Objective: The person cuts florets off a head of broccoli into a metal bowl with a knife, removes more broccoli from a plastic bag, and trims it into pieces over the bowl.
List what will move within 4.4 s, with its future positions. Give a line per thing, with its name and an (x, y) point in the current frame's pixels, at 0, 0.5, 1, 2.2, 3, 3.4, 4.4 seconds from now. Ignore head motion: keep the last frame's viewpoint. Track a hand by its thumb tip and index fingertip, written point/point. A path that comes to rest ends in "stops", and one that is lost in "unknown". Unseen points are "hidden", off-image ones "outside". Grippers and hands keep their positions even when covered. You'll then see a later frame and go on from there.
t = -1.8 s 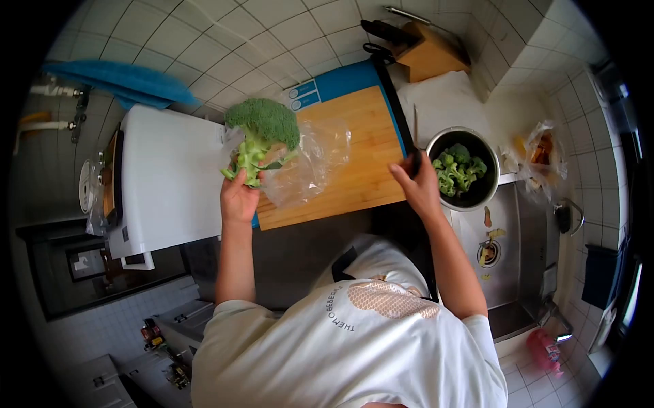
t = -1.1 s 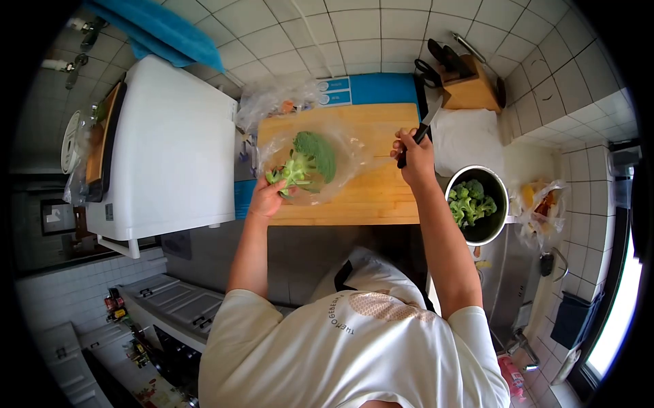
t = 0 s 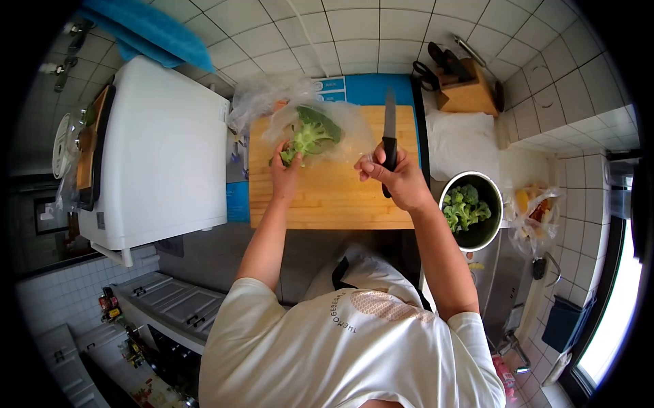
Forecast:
head of broccoli: (311, 133) (311, 134) (310, 127) (323, 80) stops
clear plastic bag: (322, 133) (327, 129) (329, 133) (338, 79) (355, 76) stops
black-handled knife: (389, 141) (410, 107) (444, 91) (450, 32) (420, 193) (417, 150) (407, 139)
left hand: (300, 152)/(287, 140) (281, 139)/(279, 146) (264, 103)/(263, 109) (276, 32)/(278, 19) (356, 181)/(362, 156) (367, 201)/(376, 181) (433, 211)/(440, 193)
right hand: (363, 164)/(378, 162) (381, 131)/(395, 125) (412, 98)/(430, 97) (421, 47)/(431, 48) (412, 210)/(416, 202) (408, 168)/(418, 156) (472, 244)/(484, 240)

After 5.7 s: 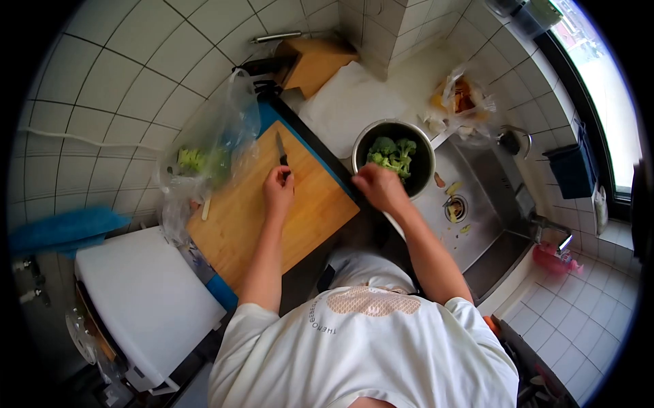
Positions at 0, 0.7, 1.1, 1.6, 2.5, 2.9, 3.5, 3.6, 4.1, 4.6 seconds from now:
black-handled knife: (282, 156) (451, 178) (455, 186) (431, 178) (423, 179) (421, 179) (417, 176) (417, 178) (408, 163) (420, 150)
large broccoli floret: hidden hidden (409, 149) (404, 156) (400, 154) (408, 159) (399, 158) (400, 158) (395, 162) (394, 163)
left hand: (292, 174)/(287, 168) (403, 166)/(406, 139) (411, 160)/(406, 140) (403, 163)/(402, 145) (402, 159)/(396, 143) (411, 165)/(410, 151) (399, 159)/(400, 151) (403, 159)/(402, 151) (398, 164)/(400, 156) (394, 169)/(393, 153)
right hand: (355, 179)/(361, 174) (439, 186)/(439, 190) (442, 200)/(441, 198) (425, 197)/(428, 190) (420, 194)/(428, 186) (416, 192)/(423, 186) (413, 186)/(417, 186) (411, 187)/(417, 187) (405, 179)/(408, 180) (413, 167)/(418, 166)

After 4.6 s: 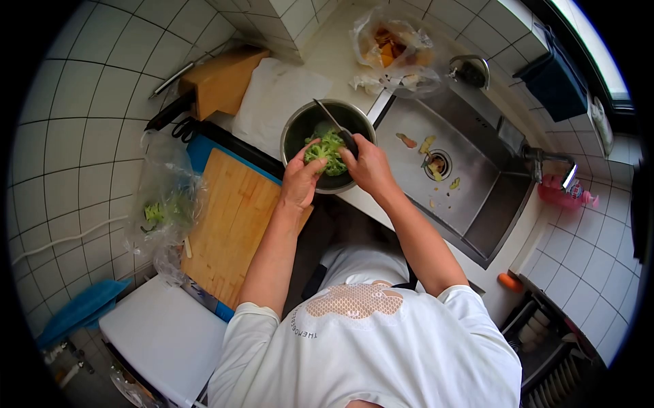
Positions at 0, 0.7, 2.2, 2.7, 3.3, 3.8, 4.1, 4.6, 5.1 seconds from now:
black-handled knife: (339, 129) (335, 143) (318, 155) (320, 134) (338, 121) (332, 119) (349, 111) (339, 116) (327, 176)
large broccoli floret: (323, 151) (301, 146) (306, 150) (315, 148) (321, 152) (320, 152) (307, 156) (299, 145) (297, 143)
left hand: (322, 159)/(321, 140) (292, 153)/(297, 134) (303, 157)/(302, 138) (319, 156)/(316, 137) (315, 158)/(321, 141) (318, 159)/(322, 140) (306, 158)/(315, 140) (288, 150)/(294, 128) (286, 151)/(287, 135)
right hand: (341, 148)/(350, 144) (341, 165)/(349, 158) (329, 172)/(331, 175) (328, 150)/(332, 145) (332, 147)/(334, 149) (329, 146)/(332, 147) (340, 134)/(343, 135) (339, 138)/(344, 132) (331, 187)/(334, 179)

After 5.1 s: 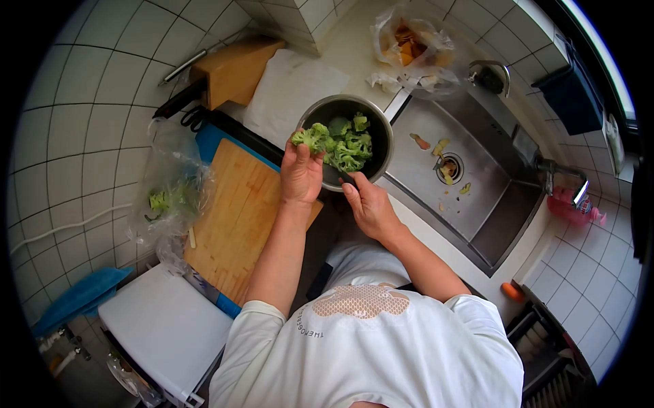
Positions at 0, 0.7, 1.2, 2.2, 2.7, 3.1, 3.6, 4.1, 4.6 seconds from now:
black-handled knife: (340, 174) (345, 173) (338, 152) (344, 175) (343, 175) (345, 175) (342, 166) (332, 149) (345, 143)
large broccoli floret: (311, 139) (319, 142) (319, 142) (318, 141) (315, 141) (318, 145) (324, 145) (321, 145) (319, 150)
left hand: (300, 146)/(301, 129) (320, 152)/(311, 129) (329, 150)/(317, 128) (310, 150)/(306, 133) (309, 149)/(305, 134) (317, 153)/(309, 135) (333, 156)/(320, 132) (324, 155)/(319, 130) (325, 154)/(322, 135)
right hand: (344, 186)/(347, 178) (347, 187)/(355, 180) (349, 168)/(348, 173) (347, 191)/(351, 184) (347, 189)/(355, 180) (347, 188)/(355, 183) (345, 178)/(355, 175) (342, 168)/(345, 170) (351, 159)/(362, 160)

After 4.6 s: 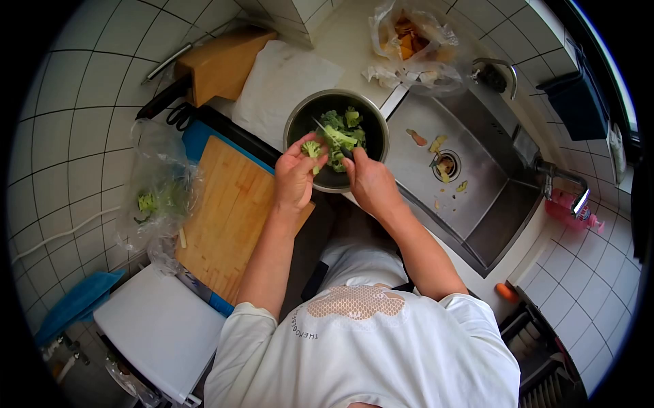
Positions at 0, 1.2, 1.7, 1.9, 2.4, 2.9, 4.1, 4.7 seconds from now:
black-handled knife: (338, 144) (385, 127) (379, 110) (362, 102) (348, 106) (339, 104) (395, 122) (390, 129)
small broccoli floret: hidden (327, 117) (337, 124) (341, 128) (337, 127) (329, 127) (324, 127) hidden
left hand: (317, 155)/(314, 134) (324, 126)/(315, 111) (322, 126)/(330, 119) (321, 127)/(335, 124) (335, 138)/(336, 118) (328, 134)/(324, 121) (326, 133)/(323, 123) (332, 131)/(332, 113)
right hand: (345, 161)/(356, 162) (390, 146)/(393, 155) (376, 138)/(381, 128) (360, 130)/(364, 114) (349, 134)/(352, 130) (332, 137)/(333, 133) (392, 149)/(393, 145) (390, 155)/(391, 151)

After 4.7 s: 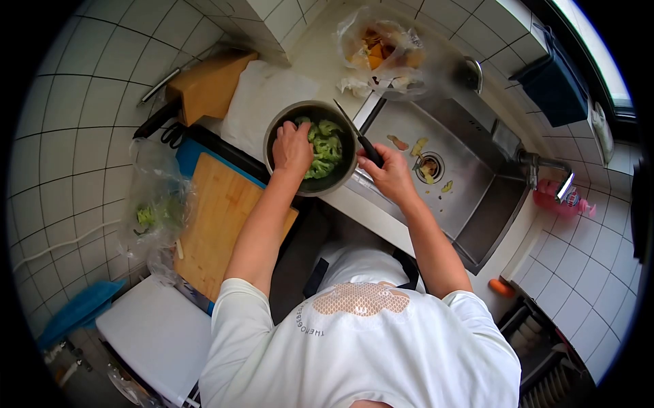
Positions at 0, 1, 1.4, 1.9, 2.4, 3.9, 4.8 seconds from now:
black-handled knife: (359, 135) (315, 129) (313, 134) (320, 162) (317, 160) (315, 141) (316, 172)
round broccoli floret: hidden (302, 136) (296, 135) (285, 133) (282, 132) (285, 141) (280, 145)
left hand: (309, 142)/(308, 125) (291, 140)/(293, 128) (296, 140)/(295, 123) (282, 139)/(283, 126) (280, 139)/(279, 125) (283, 144)/(286, 130) (274, 152)/(282, 139)
right hand: (360, 159)/(362, 156) (318, 152)/(323, 145) (318, 154)/(321, 151) (325, 173)/(329, 164) (322, 173)/(328, 162) (323, 155)/(325, 161) (320, 183)/(333, 180)

